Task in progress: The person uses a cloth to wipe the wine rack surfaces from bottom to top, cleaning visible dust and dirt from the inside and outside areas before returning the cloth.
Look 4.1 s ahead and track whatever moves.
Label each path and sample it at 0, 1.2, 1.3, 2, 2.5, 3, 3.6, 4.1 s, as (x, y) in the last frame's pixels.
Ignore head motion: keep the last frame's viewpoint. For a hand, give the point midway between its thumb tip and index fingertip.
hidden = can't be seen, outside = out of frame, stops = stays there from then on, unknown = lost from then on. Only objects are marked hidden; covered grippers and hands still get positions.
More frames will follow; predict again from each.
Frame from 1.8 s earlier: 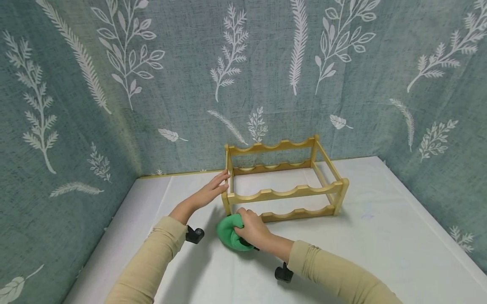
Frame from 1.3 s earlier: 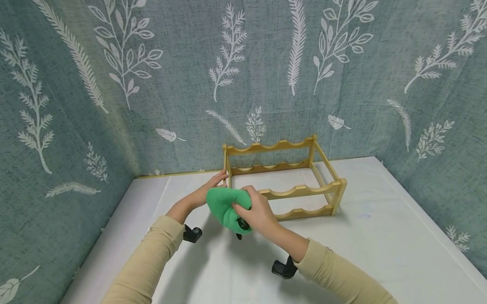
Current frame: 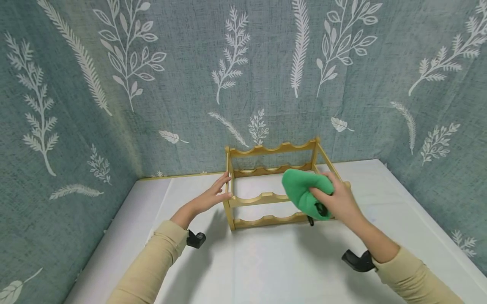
green cloth with black trim: (308, 193) (357, 213) (358, 215) (294, 174) (253, 195) (245, 197) (280, 191) hidden
wooden wine rack: (282, 185) (287, 208) (288, 210) stops
left hand: (226, 183) (224, 208) (224, 210) (228, 192) stops
right hand: (305, 181) (354, 199) (354, 201) (290, 167) (248, 186) (241, 188) (278, 183) unknown

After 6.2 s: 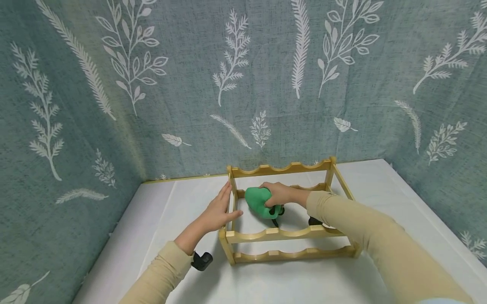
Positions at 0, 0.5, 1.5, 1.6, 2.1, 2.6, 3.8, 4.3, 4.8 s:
green cloth with black trim: (263, 203) (252, 209) (251, 202) (256, 201) (292, 198) (309, 196) (271, 180) (312, 175) (311, 175)
right hand: (255, 198) (242, 200) (249, 197) (253, 196) (290, 189) (305, 190) (269, 171) (309, 166) (305, 167)

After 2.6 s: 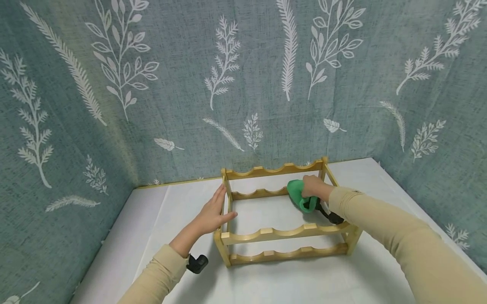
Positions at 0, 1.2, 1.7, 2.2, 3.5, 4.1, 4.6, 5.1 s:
green cloth with black trim: (301, 196) (264, 181) (304, 175) (302, 174) (321, 157) (366, 153) (380, 185) (379, 190)
right hand: (297, 190) (262, 172) (301, 166) (297, 167) (320, 151) (364, 152) (379, 180) (377, 186)

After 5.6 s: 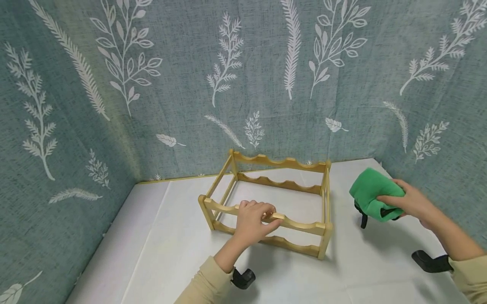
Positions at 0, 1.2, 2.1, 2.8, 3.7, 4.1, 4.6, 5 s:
green cloth with black trim: (376, 195) (368, 207) (365, 208) (359, 203) (268, 267) (243, 265) (242, 274) (242, 278)
left hand: (272, 217) (237, 209) (235, 241) (224, 221) (226, 192) stops
right hand: (374, 189) (364, 200) (362, 200) (355, 194) (261, 252) (239, 253) (231, 266) (231, 265)

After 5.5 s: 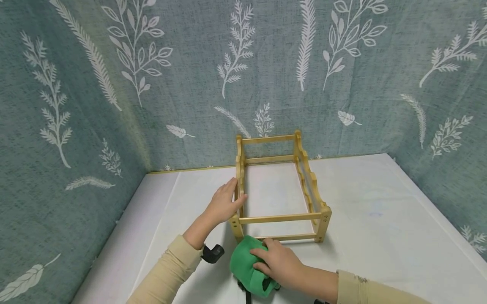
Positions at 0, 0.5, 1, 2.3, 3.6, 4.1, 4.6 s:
green cloth with black trim: (253, 267) (248, 265) (267, 261) (265, 263) hidden (326, 252) (332, 215)
right hand: (244, 260) (244, 263) (264, 256) (261, 254) unknown

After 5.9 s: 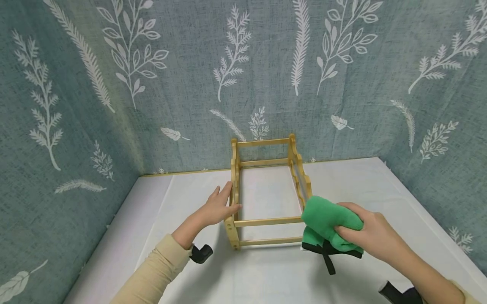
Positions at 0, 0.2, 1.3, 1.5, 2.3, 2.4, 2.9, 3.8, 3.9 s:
green cloth with black trim: (331, 225) (304, 230) (316, 232) (267, 263) (227, 233) (230, 225) (237, 266) (292, 163) (303, 152)
right hand: (322, 215) (295, 219) (304, 224) (262, 251) (228, 224) (229, 220) (233, 257) (291, 157) (301, 144)

